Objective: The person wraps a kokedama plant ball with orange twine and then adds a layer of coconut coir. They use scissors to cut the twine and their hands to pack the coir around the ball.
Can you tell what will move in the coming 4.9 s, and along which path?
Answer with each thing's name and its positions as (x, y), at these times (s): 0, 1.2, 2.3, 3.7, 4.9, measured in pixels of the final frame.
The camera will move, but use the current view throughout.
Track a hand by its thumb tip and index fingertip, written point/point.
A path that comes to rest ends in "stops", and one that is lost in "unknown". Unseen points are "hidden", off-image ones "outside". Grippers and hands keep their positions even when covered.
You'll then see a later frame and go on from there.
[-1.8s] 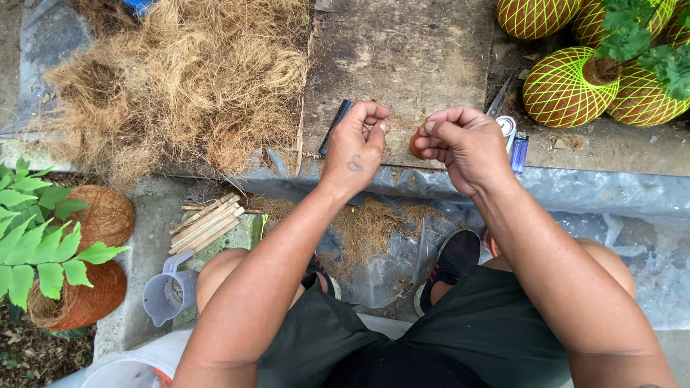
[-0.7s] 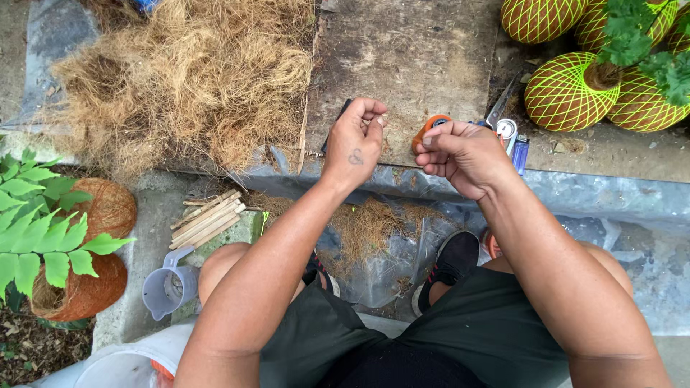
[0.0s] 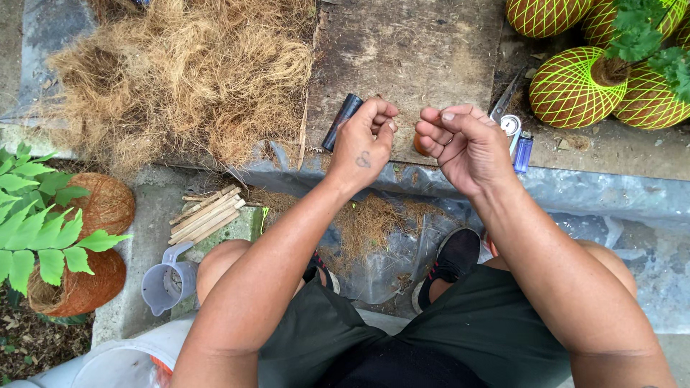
orange twine spool: (422, 143) (422, 143) (427, 100) (464, 102) (447, 123)
left hand: (392, 123)/(395, 112) (374, 119)/(381, 106) (379, 172)/(376, 142) (412, 170)/(412, 179) (420, 192)/(411, 197)
right hand: (449, 117)/(449, 113) (477, 100)/(476, 94) (443, 138)/(455, 91) (465, 138)/(488, 98) (468, 151)/(480, 116)

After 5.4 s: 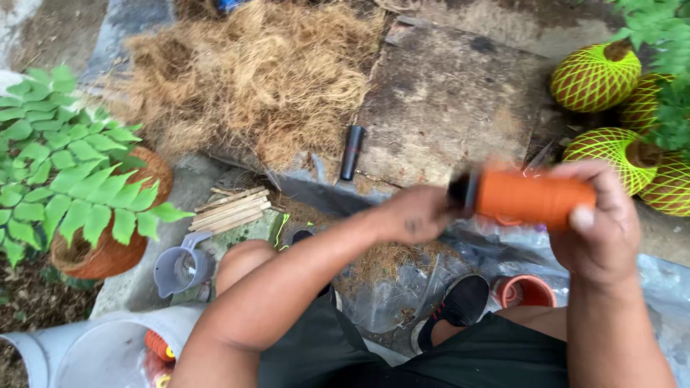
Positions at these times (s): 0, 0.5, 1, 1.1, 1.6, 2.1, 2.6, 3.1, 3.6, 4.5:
orange twine spool: (525, 197) (502, 251) (487, 231) (500, 166) (540, 165) (509, 233) (491, 258) (477, 252) (474, 229) (496, 181)
empty black spool core: (351, 152) (311, 183) (351, 279) (358, 288) (384, 267) stops
left hand: (467, 215)/(470, 216) (458, 180)/(452, 186) (451, 196)/(441, 199) (464, 223)/(453, 227) (470, 226)/(457, 230) (463, 211)/(454, 224) (457, 208)/(449, 219) (450, 190)/(440, 198) (441, 187)/(436, 192) (459, 215)/(453, 221)
right hand: (562, 212)/(556, 179) (527, 239)/(531, 204) (509, 236)/(516, 200) (505, 203)/(539, 174) (559, 216)/(583, 180) (546, 230)/(533, 193) (520, 249)/(523, 210) (508, 248)/(499, 211) (502, 224)/(504, 195) (508, 209)/(532, 181)

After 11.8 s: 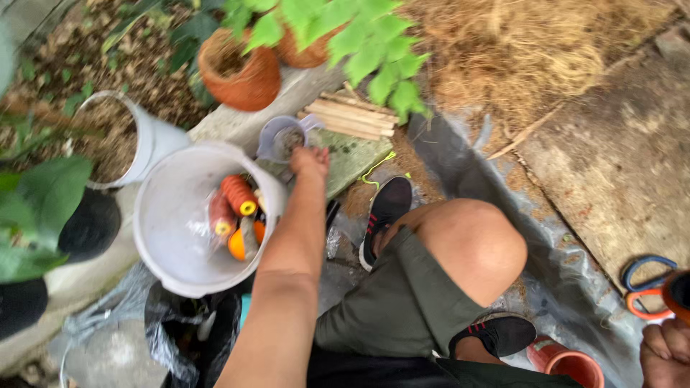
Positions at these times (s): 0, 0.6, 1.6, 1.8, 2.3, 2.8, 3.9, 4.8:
orange twine spool: (679, 295) outside (577, 288) (513, 280) (482, 259) (475, 263) (471, 262) (489, 267)
translucent plastic measuring cup: (285, 140) (326, 123) (475, 274) (476, 260) (481, 258) (480, 261) (487, 271) (487, 271)
left hand: (290, 134)/(308, 136) (317, 140)/(325, 143) (465, 254)/(468, 248) (463, 258)/(471, 242) (468, 253)/(470, 233) (466, 261)/(471, 228) (506, 248)/(555, 215) (502, 234)/(541, 213)
right hand: outside outside (618, 301)/(614, 289) (525, 290)/(543, 287) (480, 277)/(484, 261) (468, 280)/(478, 259) (466, 275)/(486, 259) (494, 279)/(514, 261)

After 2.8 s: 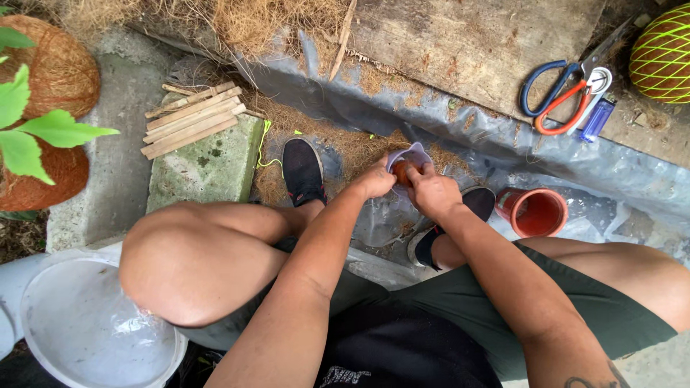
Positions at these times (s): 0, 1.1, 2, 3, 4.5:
orange twine spool: (405, 171) (402, 173) (418, 167) (422, 155) (409, 175)
translucent plastic measuring cup: (409, 167) (404, 186) stops
left hand: (398, 174)/(388, 139) (398, 158)/(420, 97) (392, 144)/(413, 100) (417, 180)/(415, 138) (426, 155)/(420, 119)
right hand: (408, 190)/(407, 165) (404, 187)/(413, 161) (427, 176)/(437, 146) (429, 192)/(430, 126) (406, 192)/(418, 157)

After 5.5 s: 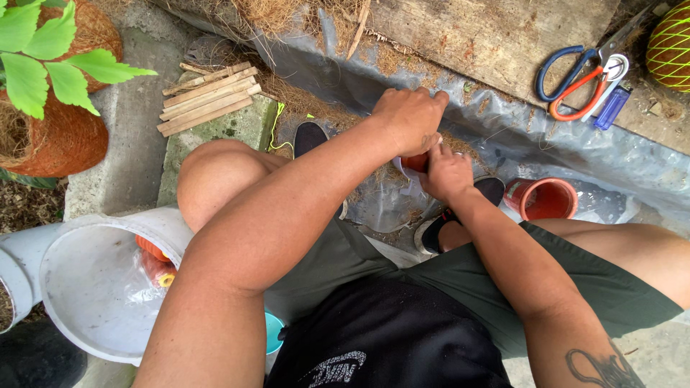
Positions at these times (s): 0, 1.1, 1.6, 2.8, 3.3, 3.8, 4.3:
orange twine spool: (417, 161) (423, 158) (417, 163) (420, 160) (416, 162) (449, 160) (476, 165)
translucent plastic measuring cup: (410, 169) (410, 169) (410, 169) (410, 169) (410, 169) (416, 156) (422, 161)
left hand: (435, 140)/(434, 102) (434, 146)/(433, 106) (430, 142)/(433, 106) (429, 141)/(431, 106) (422, 143)/(425, 109) (402, 159)/(387, 146) (409, 165)/(404, 162)
right hand: (416, 176)/(432, 145) (422, 167)/(422, 141) (409, 173)/(430, 141) (417, 173)/(438, 148) (414, 179)/(433, 153) (454, 177)/(481, 157) (499, 174)/(506, 159)

